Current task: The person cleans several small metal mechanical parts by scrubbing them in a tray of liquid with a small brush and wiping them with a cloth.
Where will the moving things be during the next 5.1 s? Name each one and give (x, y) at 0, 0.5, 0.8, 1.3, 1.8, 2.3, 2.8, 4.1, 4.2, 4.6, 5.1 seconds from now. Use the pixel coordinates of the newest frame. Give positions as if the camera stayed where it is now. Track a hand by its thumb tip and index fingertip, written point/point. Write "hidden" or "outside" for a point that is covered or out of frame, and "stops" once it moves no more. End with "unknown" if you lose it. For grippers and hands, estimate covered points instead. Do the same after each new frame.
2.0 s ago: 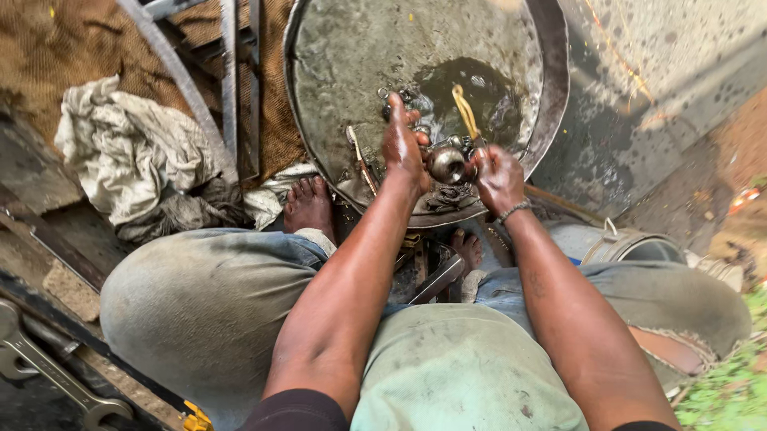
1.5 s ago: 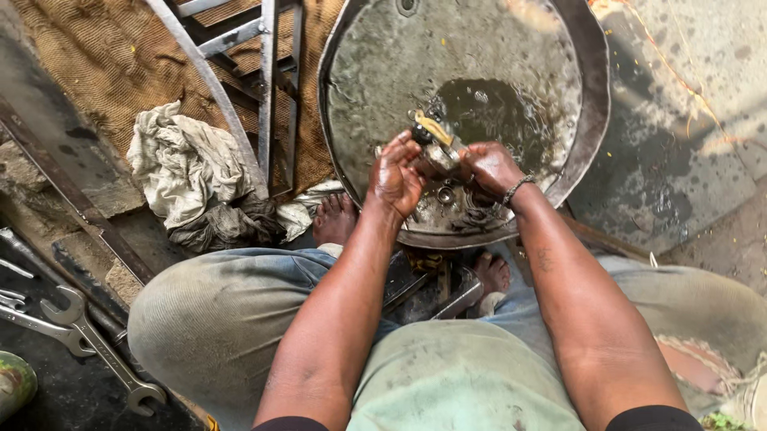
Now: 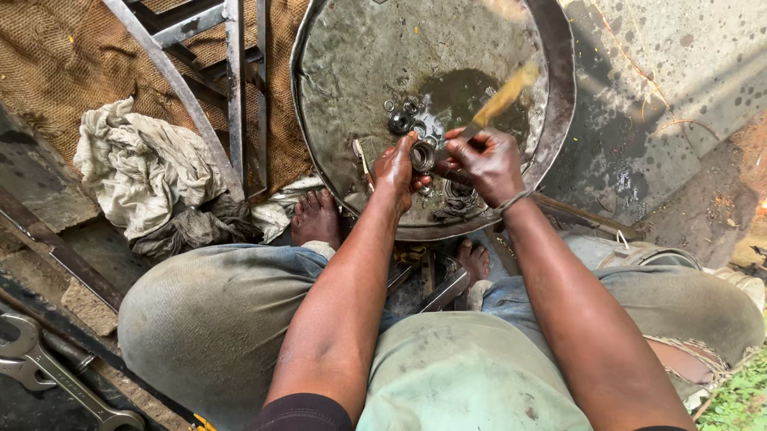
long rusty metal rod with ring end: (533, 198) (526, 203) (523, 209) (527, 215) (522, 216) (518, 217) (514, 215) (512, 226) (504, 229) (499, 233) (486, 225)
knife with yellow handle: (488, 111) (450, 121) (465, 162) (455, 172) (443, 161) (425, 153) (425, 153) (504, 143) (515, 141) (507, 154) (505, 214)
left hand: (414, 133)/(417, 149) (420, 139)/(421, 150) (411, 144)/(410, 156) (394, 149)/(403, 160) (376, 157)/(402, 163) (368, 161)/(387, 163) (363, 155)/(380, 164) (390, 158)/(385, 160) (386, 159)/(381, 161) (373, 153)/(368, 153) (376, 152)/(372, 157)
right hand: (453, 143)/(450, 140) (433, 155)/(438, 156) (427, 166)/(427, 164) (424, 163)/(424, 160) (422, 164)/(414, 162) (407, 165)/(408, 162) (399, 161)/(401, 160) (494, 160)/(488, 149) (500, 159)/(497, 145) (493, 164)/(489, 170) (496, 214)/(488, 211)

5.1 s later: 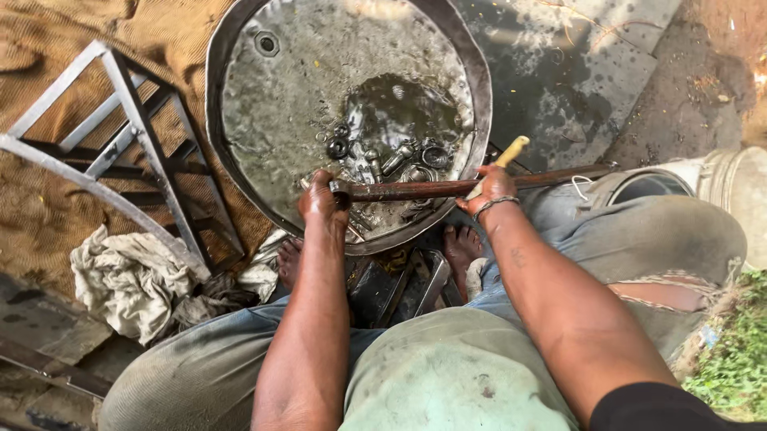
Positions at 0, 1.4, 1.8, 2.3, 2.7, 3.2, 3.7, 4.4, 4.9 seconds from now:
long rusty metal rod with ring end: (473, 188) (460, 123) (458, 119) (450, 117) (442, 110) (438, 118) (442, 111) (437, 102) (442, 101)
knife with yellow handle: (497, 165) (484, 100) (488, 104) (517, 50) (374, 102) (325, 141) (348, 147) (336, 179) (357, 151)
left hand: (328, 173)/(329, 177) (296, 195)/(298, 195) (291, 198)/(297, 199) (296, 171)/(301, 170) (294, 168)/(299, 159) (301, 170)/(305, 163) stops
right hand: (488, 169)/(479, 170) (480, 104)/(471, 109) (481, 113)/(469, 115) (484, 77)/(483, 67) (354, 146)/(349, 135) (314, 186)/(312, 177) (321, 177)/(318, 171) (319, 180)/(308, 173) (329, 173)/(321, 168)

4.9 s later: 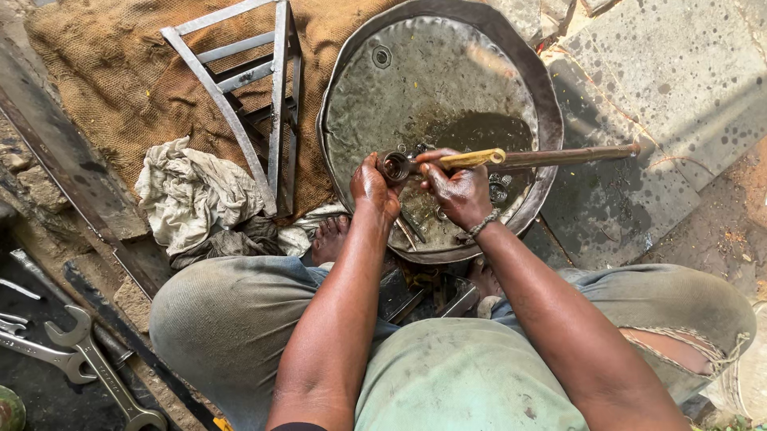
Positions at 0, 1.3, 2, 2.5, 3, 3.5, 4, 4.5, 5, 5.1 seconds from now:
knife with yellow handle: (453, 162) (451, 169) (445, 177) (454, 179) (445, 168) (438, 183) (446, 176) (438, 177) (475, 213) (444, 228)
left hand: (370, 156)/(381, 153) (376, 157)/(381, 156) (381, 158)/(386, 155) (379, 160)/(384, 157) (381, 160)/(388, 160) (368, 165)/(383, 163) (371, 168)/(389, 167) (371, 169)/(385, 166) (379, 155)/(384, 157) (378, 155)/(385, 156)
right hand: (422, 167)/(417, 161) (421, 170)/(421, 171) (421, 178)/(421, 178) (424, 182)/(423, 180) (412, 180)/(409, 177) (413, 178)/(412, 176) (415, 175)/(413, 173) (427, 179)/(423, 177) (451, 234)/(454, 241) (436, 245)/(441, 249)

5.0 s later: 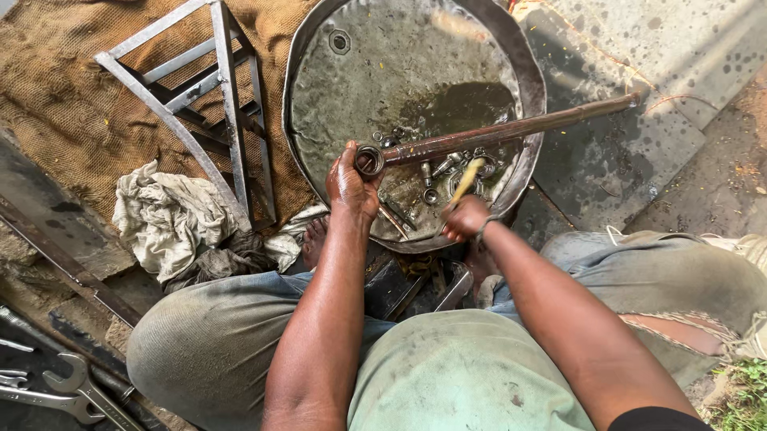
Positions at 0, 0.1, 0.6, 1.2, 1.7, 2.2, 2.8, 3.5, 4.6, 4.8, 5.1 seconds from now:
long rusty metal rod with ring end: (499, 132) (499, 130) (499, 123) (502, 114) (504, 105) (492, 109) (469, 121) (451, 122) (437, 129) (443, 134) (454, 134)
knife with yellow handle: (463, 188) (433, 208) (416, 194) stops
small dark wet rag: (473, 207) (473, 207) (474, 192) (476, 112) (457, 97) (438, 149) (340, 150) (276, 170) (313, 160) (311, 170) (336, 171)
left hand: (348, 145)/(355, 146) (347, 145)/(355, 144) (346, 142)/(356, 138) (349, 141)/(364, 134) (345, 139)/(361, 133) (348, 139)/(362, 125) (351, 133)/(359, 118) (350, 123)/(360, 110) (354, 121)/(354, 110) (357, 120)/(357, 113) (360, 127)/(360, 118)
right hand: (442, 213)/(446, 219) (428, 226)/(435, 230) (463, 214)/(457, 205) (455, 144)/(470, 120) (442, 141)/(439, 114) (458, 151)/(454, 150) (370, 120)/(365, 106) (269, 100)/(300, 122) (362, 141)/(345, 138) (360, 158)/(349, 154) (373, 158)/(369, 152)

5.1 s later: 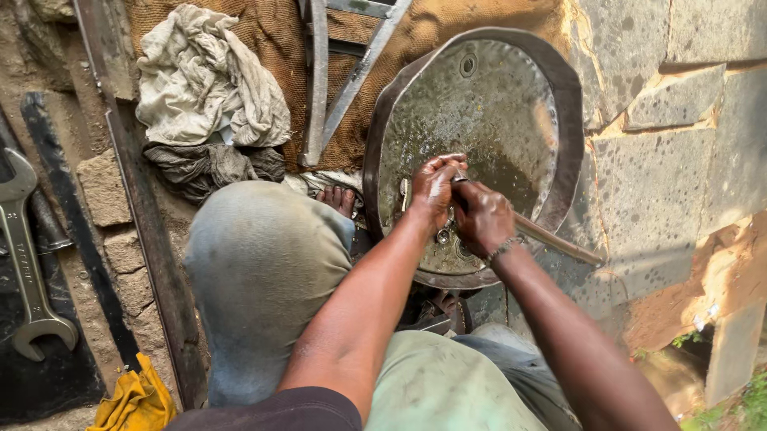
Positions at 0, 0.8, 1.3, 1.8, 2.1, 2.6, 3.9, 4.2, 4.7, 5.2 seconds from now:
long rusty metal rod with ring end: (525, 224) (538, 227) (536, 227) (536, 223) (535, 226) (534, 226) (535, 230) (533, 229) (536, 230) (544, 232)
small dark wet rag: (460, 189) (473, 185) (469, 182) (472, 182) (475, 183) (470, 183) (501, 201) (475, 184) (496, 206) (491, 207)
left hand: (458, 160)/(461, 154) (456, 161)/(466, 157) (457, 165)/(464, 162) (459, 166)/(464, 163) (461, 165)/(466, 161) (462, 165)/(464, 163) (435, 159)/(460, 165) (429, 154)/(462, 165) (444, 160)/(460, 162) (475, 172)/(474, 172)
right hand: (457, 193)/(455, 185) (465, 190)/(479, 171) (467, 182)/(478, 185) (480, 176)/(483, 183) (481, 187)/(479, 182) (470, 188)/(475, 190) (497, 199)/(503, 189) (478, 176)/(479, 170) (499, 196)/(496, 188) (515, 204)/(518, 203)

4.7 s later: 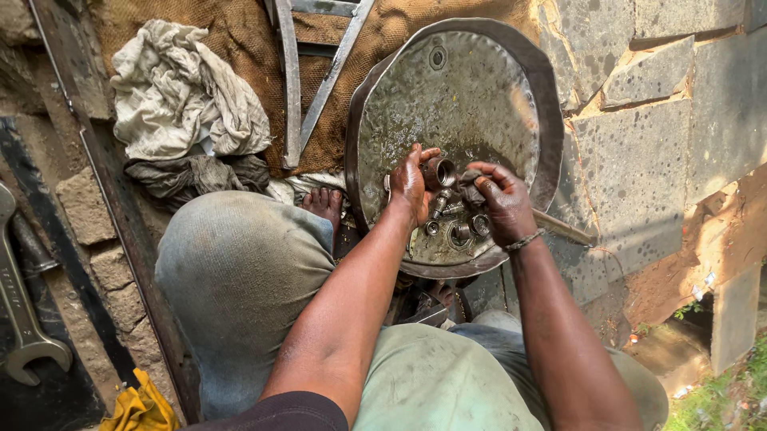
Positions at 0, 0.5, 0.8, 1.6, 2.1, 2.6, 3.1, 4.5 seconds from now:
small dark wet rag: (472, 188) (467, 190) (470, 172) (442, 169) (440, 169) (440, 166) (440, 169) (429, 172)
left hand: (418, 147)/(435, 148) (448, 156)/(448, 157) (447, 153)/(451, 160) (415, 156)/(427, 156) stops
right hand: (473, 178)/(470, 171) (490, 184)/(493, 183) (500, 193)/(512, 177) (444, 171)/(453, 167) (439, 167)/(446, 164) (443, 172)/(450, 160) (440, 167)/(446, 164) (436, 176)/(441, 174)

